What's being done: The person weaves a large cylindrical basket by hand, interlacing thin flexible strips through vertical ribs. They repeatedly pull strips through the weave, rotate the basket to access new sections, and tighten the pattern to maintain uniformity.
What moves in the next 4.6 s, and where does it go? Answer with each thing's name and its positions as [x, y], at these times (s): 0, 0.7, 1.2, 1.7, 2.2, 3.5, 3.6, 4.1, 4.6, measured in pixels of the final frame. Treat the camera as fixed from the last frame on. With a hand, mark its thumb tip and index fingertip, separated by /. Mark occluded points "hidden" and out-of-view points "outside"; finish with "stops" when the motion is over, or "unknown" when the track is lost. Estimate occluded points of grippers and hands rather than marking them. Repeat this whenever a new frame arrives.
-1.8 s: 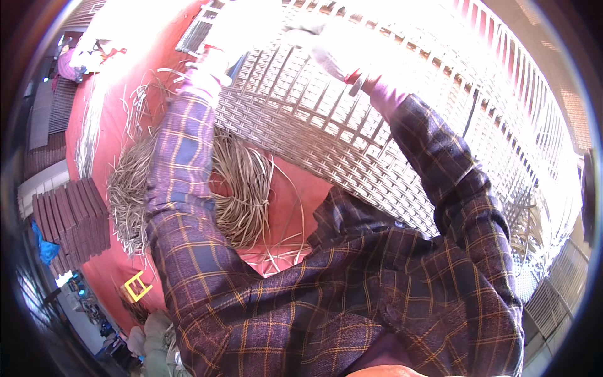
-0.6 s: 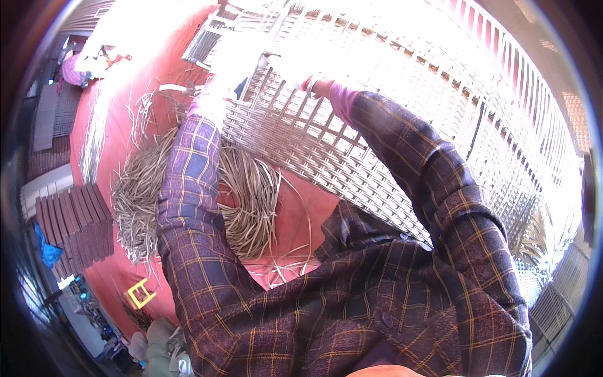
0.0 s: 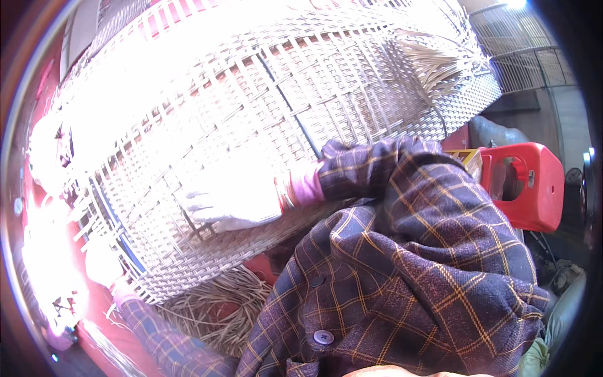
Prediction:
left hand: [105, 225]/[99, 233] [118, 234]/[116, 230] [115, 223]/[113, 220] [96, 207]/[90, 202] [91, 185]/[85, 186] [196, 96]/[190, 97] [182, 121]/[173, 120] [167, 106]/[157, 107] [135, 151]/[126, 154]
right hand: [218, 222]/[194, 212] [308, 75]/[301, 69] [306, 78]/[300, 73] [310, 80]/[302, 72] [294, 49]/[280, 14] [246, 62]/[226, 43] [239, 60]/[221, 37] [180, 97]/[178, 88] [187, 95]/[177, 71]

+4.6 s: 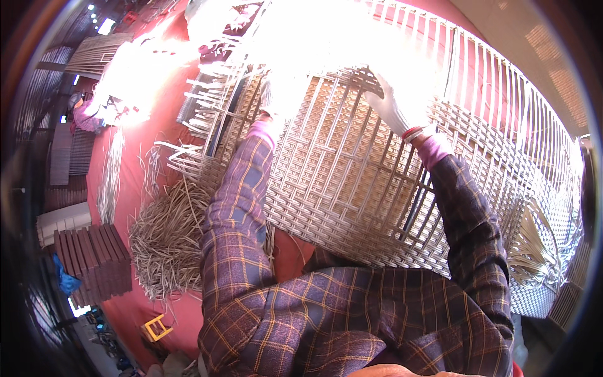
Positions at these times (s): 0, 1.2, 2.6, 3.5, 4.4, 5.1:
left hand: [296, 89]/[287, 82] [449, 144]/[444, 139] [444, 165]/[442, 159] [502, 206]/[493, 193] [485, 206]/[482, 202] [491, 201]/[487, 198]
right hand: [366, 93]/[373, 69] [490, 166]/[488, 172] [529, 243]/[531, 235] [502, 263]/[505, 258] [492, 256]/[496, 250] [489, 255]/[493, 248]

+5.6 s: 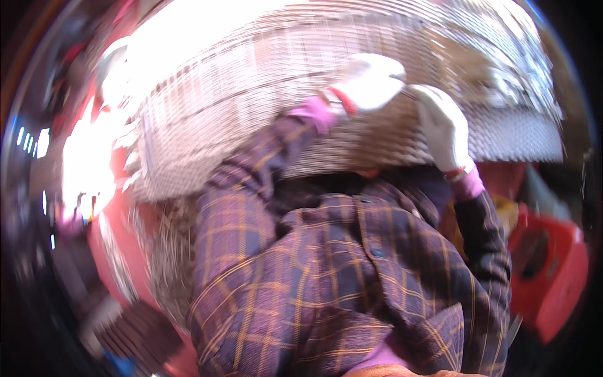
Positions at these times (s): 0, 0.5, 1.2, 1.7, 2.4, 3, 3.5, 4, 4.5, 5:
left hand: [401, 90]/[398, 81] [155, 146]/[156, 148] [131, 161]/[133, 164] [128, 165]/[126, 163] [140, 179]/[137, 180] [273, 152]/[263, 132] [259, 171]/[253, 150] [338, 162]/[330, 136] [333, 171]/[318, 148] [289, 167]/[284, 145]
right hand: [422, 103]/[414, 88] [428, 101]/[426, 96] [428, 107]/[426, 102] [354, 111]/[354, 85] [300, 141]/[296, 127] [316, 176]/[297, 128] [332, 183]/[318, 135] [366, 151]/[374, 124] [402, 141]/[403, 118] [383, 146]/[385, 121]

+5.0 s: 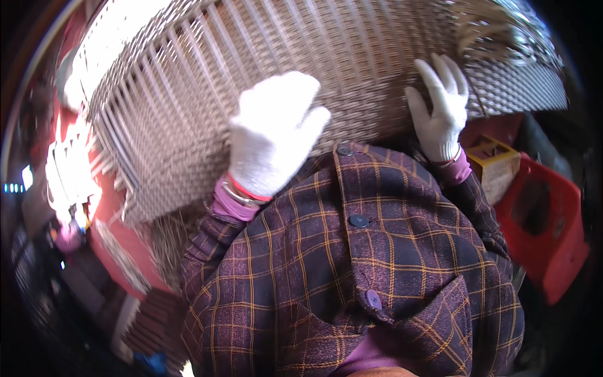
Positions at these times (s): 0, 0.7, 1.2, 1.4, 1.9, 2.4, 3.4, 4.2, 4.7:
thin beige weaving strip: [474, 94] [474, 94] [474, 94] [474, 94] [474, 94] [474, 94] [451, 72] [367, 36] [335, 28]
left hand: [317, 112]/[308, 88] [255, 139]/[233, 126] [201, 157]/[179, 143] [203, 172]/[185, 162] [170, 185]/[164, 181] [276, 66]/[274, 51] [453, 38]/[443, 50] outside outside
right hand: [412, 86]/[418, 61] [282, 116]/[268, 110] [282, 115]/[273, 113] [283, 115]/[273, 115] [283, 121]/[276, 121] [336, 113]/[333, 106] [447, 111]/[448, 98] [414, 120]/[408, 98] [429, 72]/[427, 54]

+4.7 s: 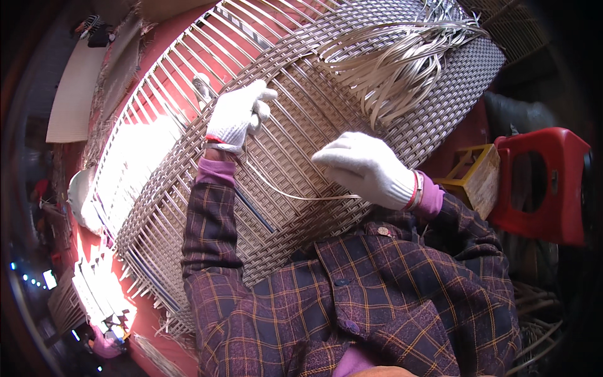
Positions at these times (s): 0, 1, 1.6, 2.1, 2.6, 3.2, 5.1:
thin beige weaving strip: [256, 172] [248, 186] [246, 214] [231, 240] [217, 278] [214, 285] [279, 133]
thin beige weaving strip: hidden [372, 101] [219, 147] [194, 215] [165, 296] [199, 324] [346, 32]
left hand: [261, 84]/[272, 98] [263, 112]/[264, 118] [239, 153]/[251, 151] [219, 190]/[231, 189] [226, 229]/[225, 227] [211, 244]/[214, 245] [259, 147]/[264, 147]
right hand: [328, 173]/[318, 161] [360, 139]/[363, 136] [266, 179]/[247, 173] [243, 211]/[237, 205] [252, 208]/[250, 204] [222, 211]/[219, 206] [302, 106]/[306, 104]

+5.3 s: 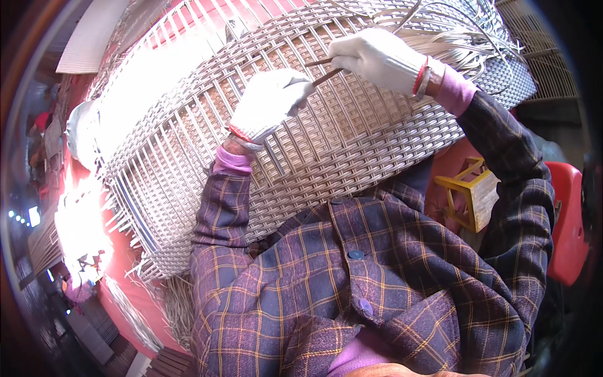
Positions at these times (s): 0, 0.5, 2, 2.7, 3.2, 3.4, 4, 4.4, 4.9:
thin beige weaving strip: [324, 77] [331, 74] [421, 122] [411, 125] [415, 129] [421, 140] [426, 156] [430, 168] hidden
thin beige weaving strip: [413, 11] hidden [266, 0] [237, 103] [269, 82] [262, 58] [305, 80] [296, 76] [275, 93]
left hand: [308, 84]/[310, 89] [317, 75]/[318, 76] [372, 55]/[366, 68] [338, 61]/[344, 60] [309, 62]/[329, 65] [304, 74]/[312, 66] [287, 86]/[300, 77] [284, 89]/[297, 83] [267, 98]/[275, 88]
right hand: [339, 59]/[343, 60] [342, 69]/[350, 77] [366, 48]/[359, 45] [349, 52]/[357, 56] [345, 74]/[339, 67] [338, 67]/[340, 66] [320, 79]/[313, 74] [301, 76]/[300, 74] [281, 92]/[280, 91]

